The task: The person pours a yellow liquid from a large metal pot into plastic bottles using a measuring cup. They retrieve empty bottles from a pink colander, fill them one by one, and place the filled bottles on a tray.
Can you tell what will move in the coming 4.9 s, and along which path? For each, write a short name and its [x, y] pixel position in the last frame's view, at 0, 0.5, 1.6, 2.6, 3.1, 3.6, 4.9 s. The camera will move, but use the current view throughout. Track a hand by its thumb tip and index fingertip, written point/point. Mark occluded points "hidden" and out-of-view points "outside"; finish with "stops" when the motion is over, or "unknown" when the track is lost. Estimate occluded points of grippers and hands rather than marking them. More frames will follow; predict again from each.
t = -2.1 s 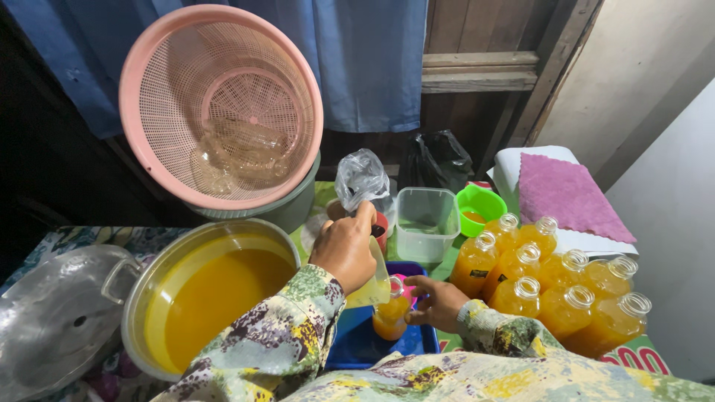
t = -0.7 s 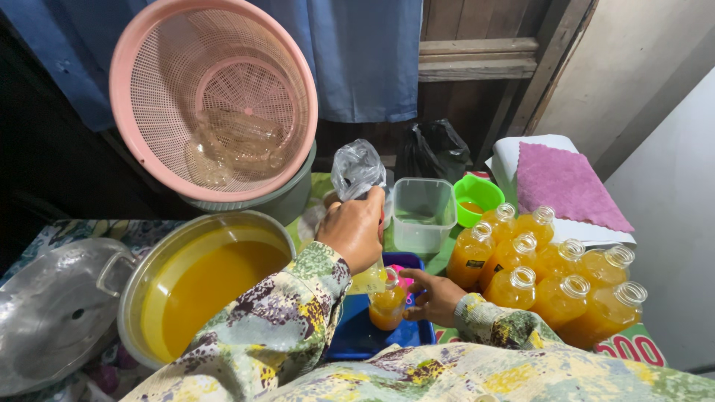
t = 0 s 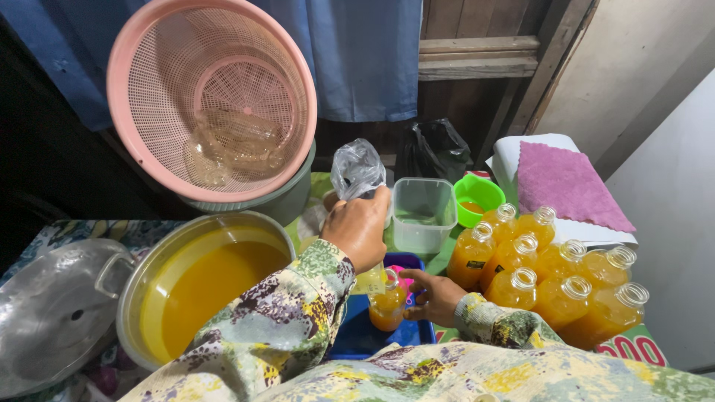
translucent measuring cup: [364, 271] [361, 272] [330, 251] [344, 256] [268, 227] [221, 263] [251, 294]
plastic bottle of yellow drink: [387, 303] [385, 303] [383, 302] [382, 300] [378, 295] [354, 299] [357, 291]
left hand: [376, 237]/[378, 206] [377, 232]/[381, 206] [389, 235]/[399, 207] [343, 209]/[333, 199] [265, 224]/[231, 202] [225, 259]/[200, 243] [249, 286]/[240, 287]
right hand: [407, 318]/[401, 273] [406, 319]/[400, 273] [406, 318]/[400, 274] [401, 288]/[402, 259] [389, 310]/[397, 271] [348, 278]/[363, 254] [352, 300]/[363, 286]

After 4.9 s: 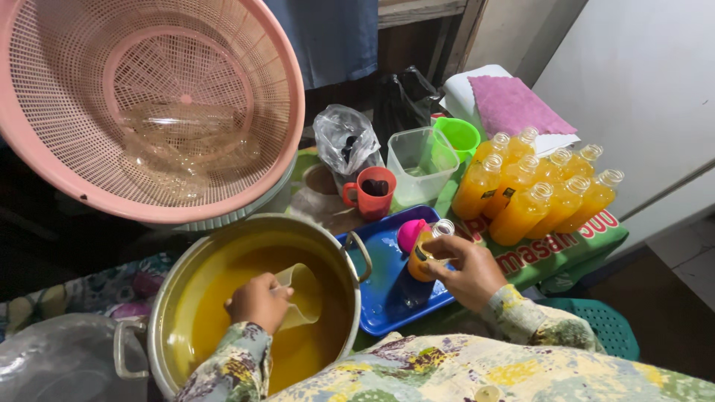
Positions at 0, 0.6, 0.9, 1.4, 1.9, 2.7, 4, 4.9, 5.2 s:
translucent measuring cup: [295, 297] [313, 253] [350, 223] [377, 207] [397, 206] [417, 219] [426, 215] stops
plastic bottle of yellow drink: [429, 252] [433, 249] [432, 244] [440, 248] [448, 253] [457, 247] stops
left hand: [289, 290]/[278, 294] [296, 230]/[283, 239] [338, 193]/[325, 206] [371, 171]/[355, 176] [394, 179]/[383, 180] [416, 191]/[408, 190] [430, 190]/[422, 190] stops
right hand: [425, 263]/[425, 247] [452, 247]/[471, 220] [449, 251]/[463, 227] [444, 261]/[450, 238] [448, 259]/[462, 230] [454, 277]/[473, 229] unknown

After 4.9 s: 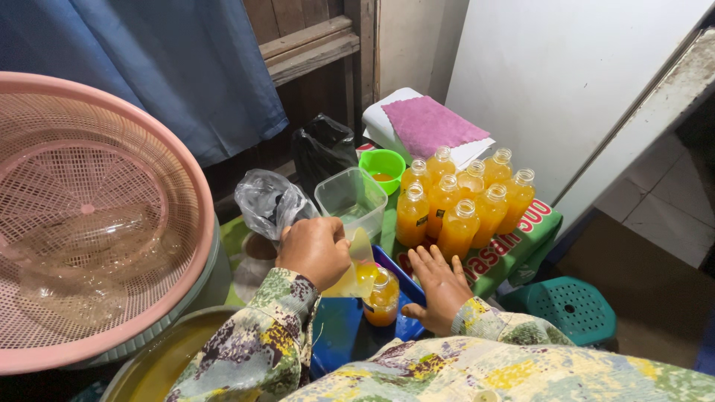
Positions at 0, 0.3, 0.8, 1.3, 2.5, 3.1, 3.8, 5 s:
translucent measuring cup: [351, 268] [350, 267] [349, 268] [351, 268] [352, 269] [351, 268] [349, 267] [341, 256]
left hand: [348, 242]/[341, 243] [347, 243]/[341, 244] [346, 242]/[341, 243] [349, 244]/[342, 244] [352, 243]/[347, 242] [353, 247]/[349, 245] [359, 248]/[356, 245] [371, 246]/[367, 246]
right hand: [406, 310]/[412, 252] [399, 277]/[419, 223] [416, 248]/[451, 191] [415, 255]/[449, 195] [414, 262]/[444, 200] stops

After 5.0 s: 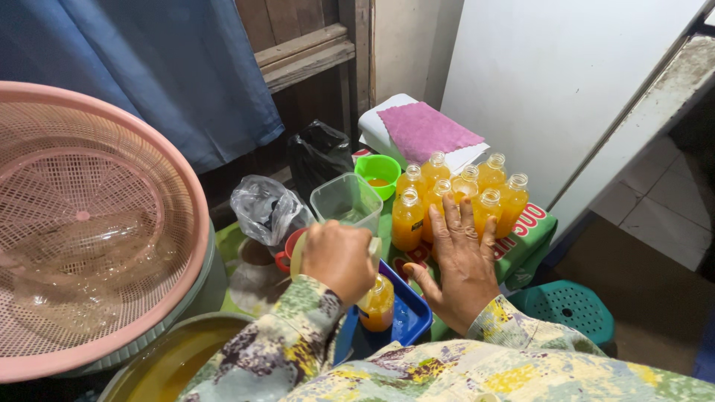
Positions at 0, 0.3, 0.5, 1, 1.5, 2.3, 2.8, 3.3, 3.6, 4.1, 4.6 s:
translucent measuring cup: [340, 261] [343, 255] [299, 254] [187, 386] outside outside outside outside outside [226, 330] [332, 288]
left hand: [369, 251]/[365, 251] [335, 235]/[328, 236] [276, 236]/[270, 239] [156, 387]/[153, 390] outside outside outside outside outside [192, 319]/[193, 322] [321, 261]/[318, 260]
right hand: [410, 269]/[436, 207] [402, 269]/[428, 208] [386, 272]/[408, 208] [322, 305]/[321, 236] [304, 326]/[293, 257] [241, 380]/[208, 318] outside/[193, 358] outside/[197, 354] [227, 399]/[201, 331] [287, 290]/[289, 225] [390, 258]/[391, 208]

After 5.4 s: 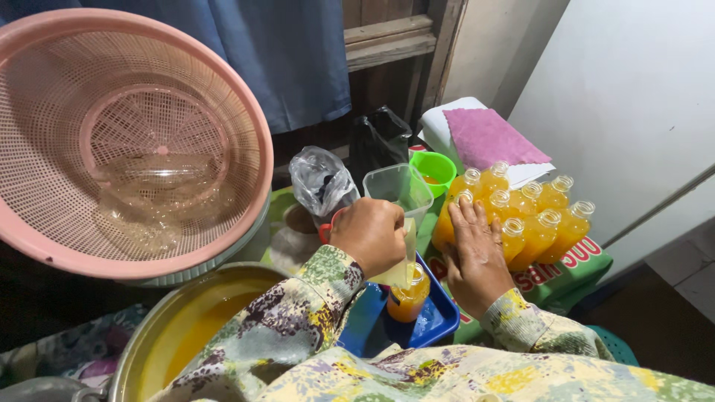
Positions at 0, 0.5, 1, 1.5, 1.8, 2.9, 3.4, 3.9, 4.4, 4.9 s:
translucent measuring cup: [391, 257] [388, 258] [387, 257] [385, 254] [384, 253] [388, 264] [363, 245] [360, 266] [361, 275] [361, 276]
left hand: [405, 229]/[401, 229] [406, 229]/[401, 232] [413, 232]/[405, 234] [410, 233]/[406, 233] [413, 237]/[412, 234] [405, 237]/[398, 239] [342, 245]/[339, 240] [366, 299]/[345, 279] [367, 302]/[362, 297] [382, 309]/[375, 303]
right hand: [447, 250]/[454, 205] [447, 251]/[454, 207] [446, 249]/[453, 204] [450, 248]/[458, 204] [451, 249]/[459, 204] [440, 264]/[441, 223] [419, 277]/[417, 239] [408, 293]/[399, 261] [411, 292]/[400, 263] [410, 286]/[398, 260]

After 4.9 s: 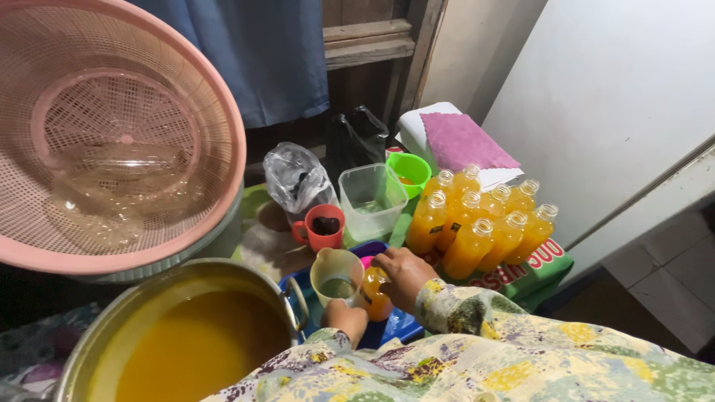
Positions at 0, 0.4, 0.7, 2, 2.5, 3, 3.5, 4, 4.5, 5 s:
translucent measuring cup: [337, 279] [342, 275] [335, 268] [356, 252] stops
plastic bottle of yellow drink: [377, 294] [379, 294] [388, 286] [460, 252] [479, 237] stops
labeled plastic bottle of yellow drink: [426, 222] [426, 222] [426, 222] [426, 222] [442, 213] [440, 212] [435, 203] [459, 195] stops
clear square plastic container: [372, 200] [372, 200] [372, 200] [372, 200] [381, 192] [373, 195] [376, 188] [386, 165] [397, 132] [434, 144]
left hand: [357, 313]/[350, 306] [367, 305]/[354, 289] [376, 283]/[367, 258] [436, 237]/[423, 212] [408, 234]/[404, 226] [398, 238]/[389, 228] [404, 232]/[396, 215] [430, 206]/[413, 192] [441, 187]/[428, 160] [437, 191]/[427, 170]
right hand: [385, 289]/[374, 264] [390, 286]/[385, 264] [398, 273]/[399, 250] [445, 245]/[439, 221] [445, 211]/[441, 186] [439, 208]/[433, 188] [435, 198]/[427, 180] [435, 184]/[426, 153] [438, 148]/[436, 143] [475, 154]/[466, 150]

